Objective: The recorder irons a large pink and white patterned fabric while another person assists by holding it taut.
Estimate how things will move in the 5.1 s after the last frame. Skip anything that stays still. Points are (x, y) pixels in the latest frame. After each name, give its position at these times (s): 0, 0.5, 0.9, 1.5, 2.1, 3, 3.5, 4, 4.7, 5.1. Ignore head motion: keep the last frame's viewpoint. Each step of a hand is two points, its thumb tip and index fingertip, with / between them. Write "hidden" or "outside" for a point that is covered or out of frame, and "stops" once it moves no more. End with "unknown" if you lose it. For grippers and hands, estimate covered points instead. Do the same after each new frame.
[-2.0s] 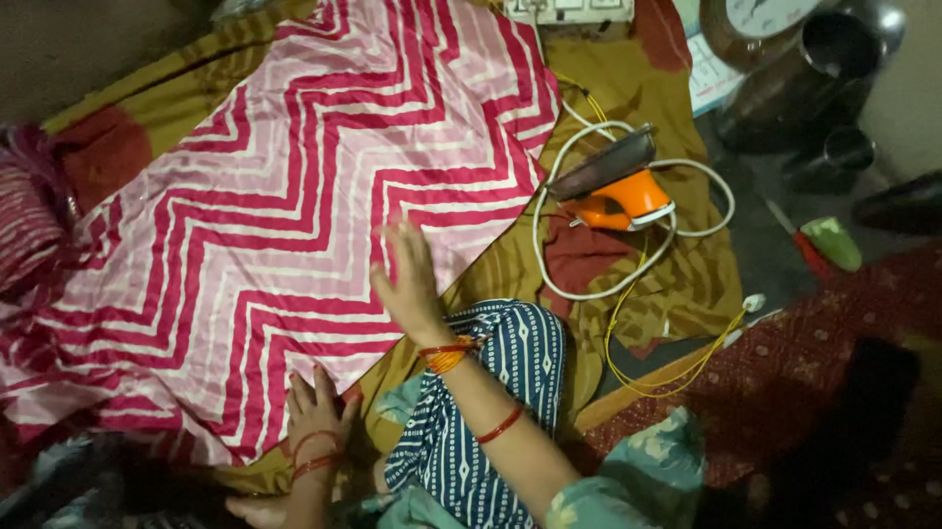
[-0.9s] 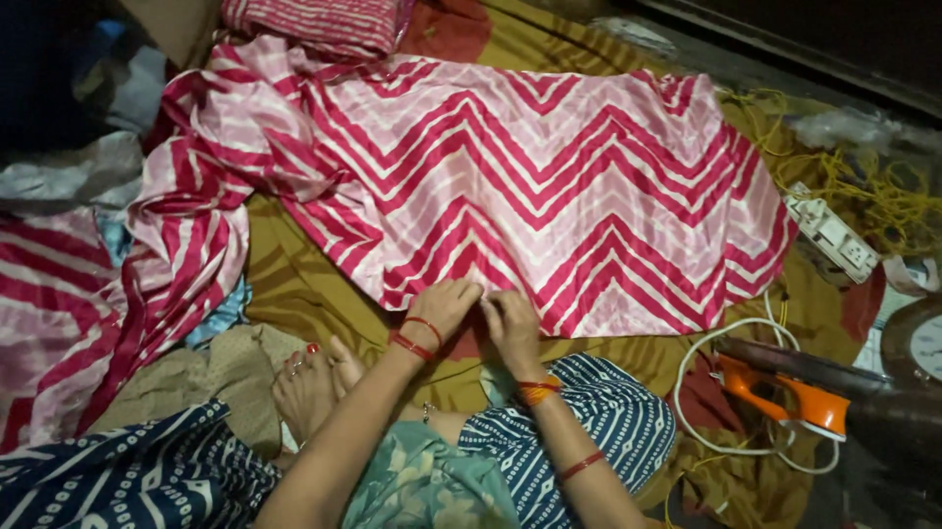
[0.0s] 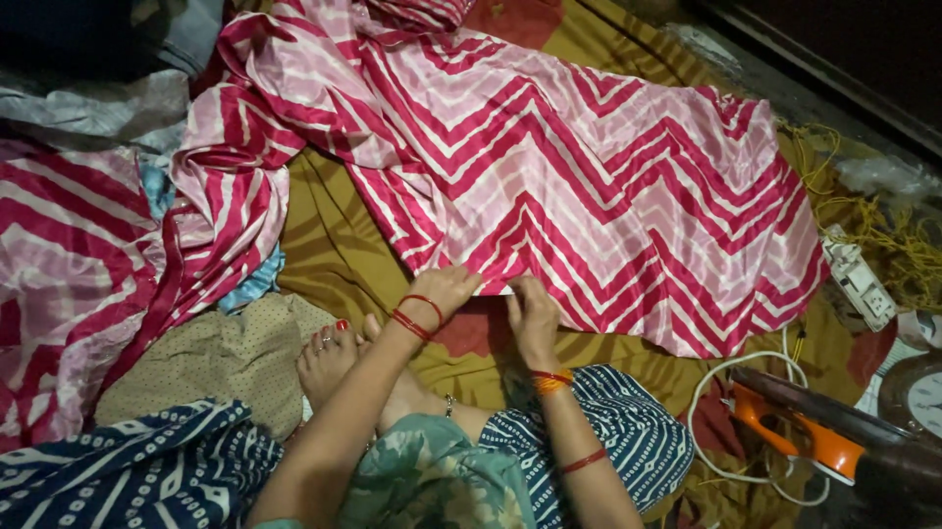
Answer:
pink and white zigzag fabric: (523, 184) (520, 174) (525, 129) (568, 70) (550, 150) (541, 161) (536, 150) (549, 66) (546, 152) (539, 154)
left hand: (464, 285)/(470, 280) (448, 269)/(452, 267) (444, 209)/(443, 211) (443, 121)/(467, 96) (401, 237)/(408, 231) (434, 250)/(436, 240) (433, 239)/(431, 232) outside (235, 161)/(243, 154) (285, 177)/(277, 184)
right hand: (510, 293)/(513, 283) (539, 270)/(542, 265) (612, 182)/(618, 182) (740, 180)/(758, 165) (635, 295)/(643, 289) (555, 289)/(575, 266) (587, 250)/(591, 250) (753, 140)/(743, 151) (638, 299)/(639, 290) (632, 306)/(634, 300)

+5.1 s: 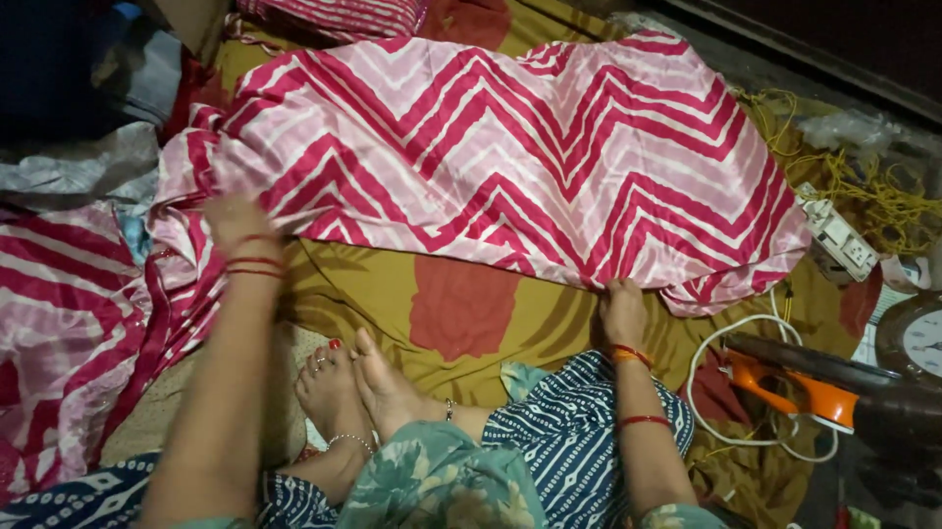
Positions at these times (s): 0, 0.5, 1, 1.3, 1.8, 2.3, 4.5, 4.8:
pink and white zigzag fabric: (486, 159) (494, 161) (505, 173) (506, 175) (503, 187) (500, 199) (641, 179) (616, 165)
left hand: (250, 213)/(244, 221) (353, 251)/(346, 209) (337, 255)/(340, 245) (349, 267)/(349, 239) (317, 276)/(316, 274) (304, 299)/(305, 297) (712, 114)/(708, 102) (627, 200)/(640, 170)
right hand: (604, 293)/(606, 287) (591, 305)/(592, 292) (602, 310)/(605, 302) (605, 311)/(608, 302) (601, 322)/(602, 320) (598, 332)/(597, 333) (807, 281)/(828, 288) (670, 192)/(707, 173)

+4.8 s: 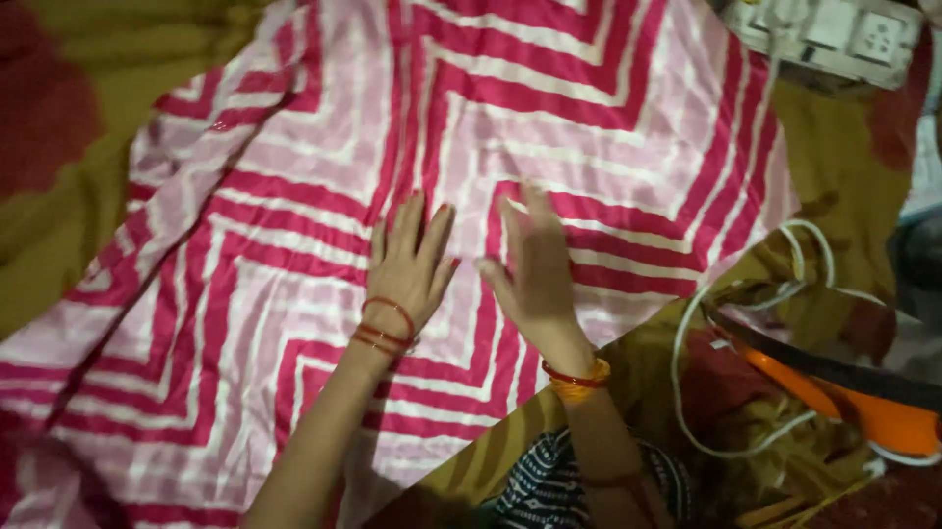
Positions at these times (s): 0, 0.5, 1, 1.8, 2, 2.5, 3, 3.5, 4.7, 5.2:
pink and white zigzag fabric: (397, 250) (334, 310) (308, 358) (268, 396) (279, 388) (265, 371) (228, 362) (277, 357) (339, 372) (344, 335)
left hand: (456, 256)/(445, 204) (97, 245)/(73, 229) (160, 293)/(142, 278) (78, 395)/(63, 382) (112, 378)/(106, 372) (20, 442)/(20, 386) outside (124, 344)/(57, 325) (240, 486)/(191, 471) (457, 524)/(426, 474)
right hand: (491, 250)/(527, 189) (467, 266)/(488, 218) (343, 334)/(325, 290) (269, 223)/(251, 212) (256, 223)/(237, 207) (231, 160)/(191, 128) (194, 160)/(130, 111) (294, 194)/(286, 148) (566, 322)/(594, 272) (701, 297)/(755, 270)

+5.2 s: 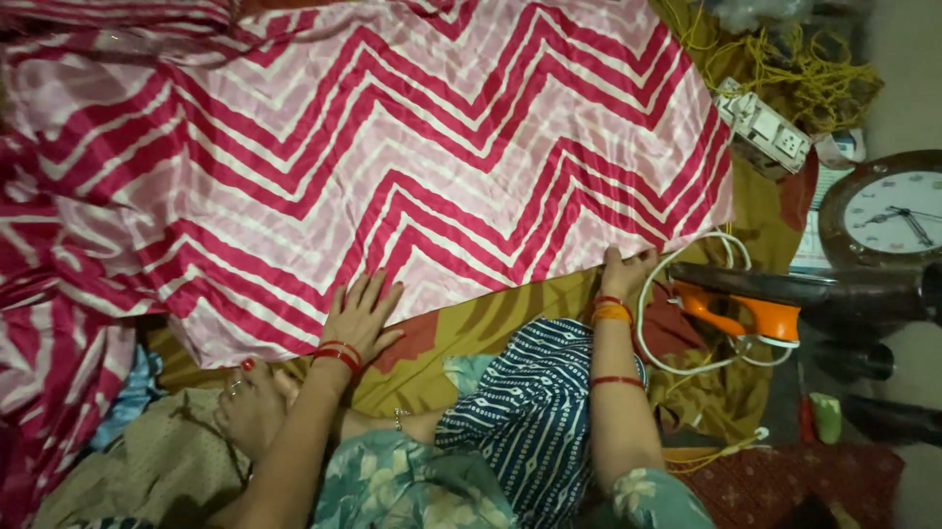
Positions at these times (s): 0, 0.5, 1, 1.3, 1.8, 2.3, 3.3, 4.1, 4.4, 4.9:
pink and white zigzag fabric: (375, 169) (379, 173) (365, 177) (361, 168) (353, 176) (357, 182) (368, 186) (392, 159) stops
orange and white electric iron: (739, 303) (739, 303) (739, 303) (739, 303) (739, 303) (739, 303) (739, 303) (739, 303) (739, 303) (760, 266)
left hand: (402, 334)/(396, 284) (367, 311)/(367, 304) (351, 331)/(345, 320) (342, 306)/(329, 306) (314, 196)/(312, 184) (311, 111)/(256, 52) (229, 245)/(200, 216) (355, 293)/(304, 253) (384, 306)/(363, 252) (391, 318)/(373, 259)
right hand: (612, 248)/(647, 243) (634, 263)/(636, 246) (611, 280)/(626, 267) (569, 253)/(582, 249) (438, 221)/(443, 195) (412, 90)/(428, 58) (532, 206)/(564, 183) (539, 251)/(579, 232) (691, 280)/(712, 284) (764, 274)/(767, 266)

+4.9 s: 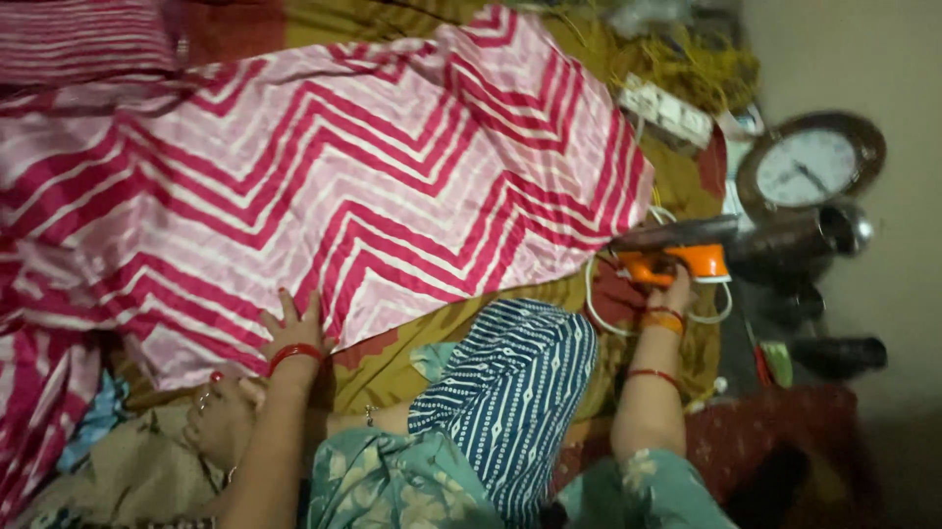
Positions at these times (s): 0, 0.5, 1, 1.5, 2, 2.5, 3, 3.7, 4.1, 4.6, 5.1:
orange and white electric iron: (674, 254) (604, 219) (441, 244) (428, 254) (449, 219) (417, 240) (430, 236) (414, 262) (422, 232) (419, 282) (425, 240)
left hand: (338, 343)/(316, 291) (310, 345)/(314, 303) (296, 336)/(307, 298) (398, 264)/(396, 236) (398, 271)/(396, 238) (436, 239)/(422, 213) (437, 234)/(428, 215) (428, 266)/(413, 251) (446, 230)/(432, 214) (435, 285)/(417, 271) (445, 226)/(425, 215)
right hand: (678, 261)/(681, 254) (609, 230)/(632, 219) (443, 221)/(448, 215) (427, 231)/(448, 226) (451, 190)/(469, 197) (473, 219)/(474, 225) (508, 234)/(523, 217) (479, 260)/(499, 219) (488, 266)/(503, 217) (493, 265)/(507, 220) (483, 258)/(494, 219)

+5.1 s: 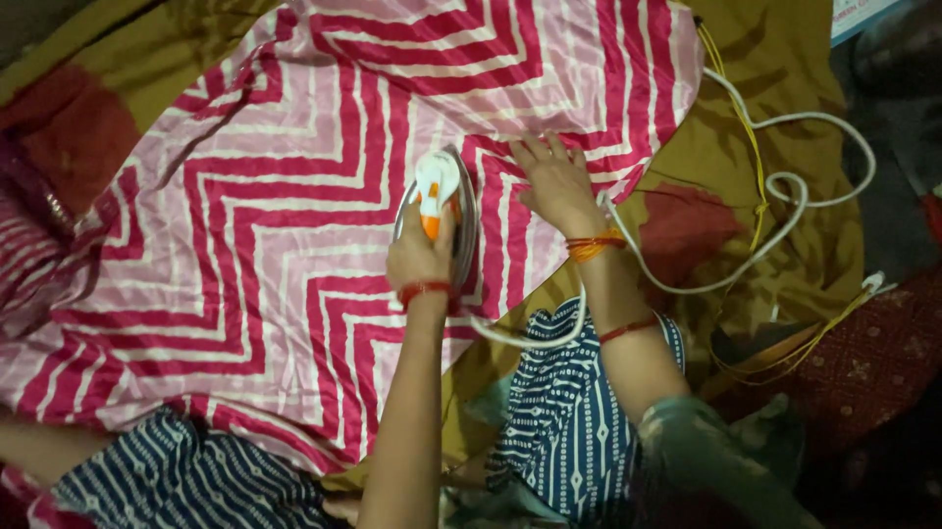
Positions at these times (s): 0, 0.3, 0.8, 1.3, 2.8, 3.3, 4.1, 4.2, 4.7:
orange and white electric iron: (436, 228) (429, 254) (423, 246) (424, 220) (420, 244) (386, 155) (394, 236) (391, 228) (337, 136)
left hand: (448, 206)/(420, 196) (444, 239)/(430, 230) (436, 234)/(419, 226) (427, 194)/(399, 189) (409, 239)/(393, 224) (382, 277)/(353, 248) (387, 305)/(359, 273) (388, 304)/(361, 272) (392, 300)/(365, 268)
right hand: (521, 200)/(515, 140) (523, 198)/(517, 136) (511, 200)/(507, 142) (508, 199)/(502, 141) (436, 233)/(430, 205) (363, 137)/(388, 98) (380, 219)/(404, 200) (376, 210)/(400, 190) (322, 119)/(338, 88)

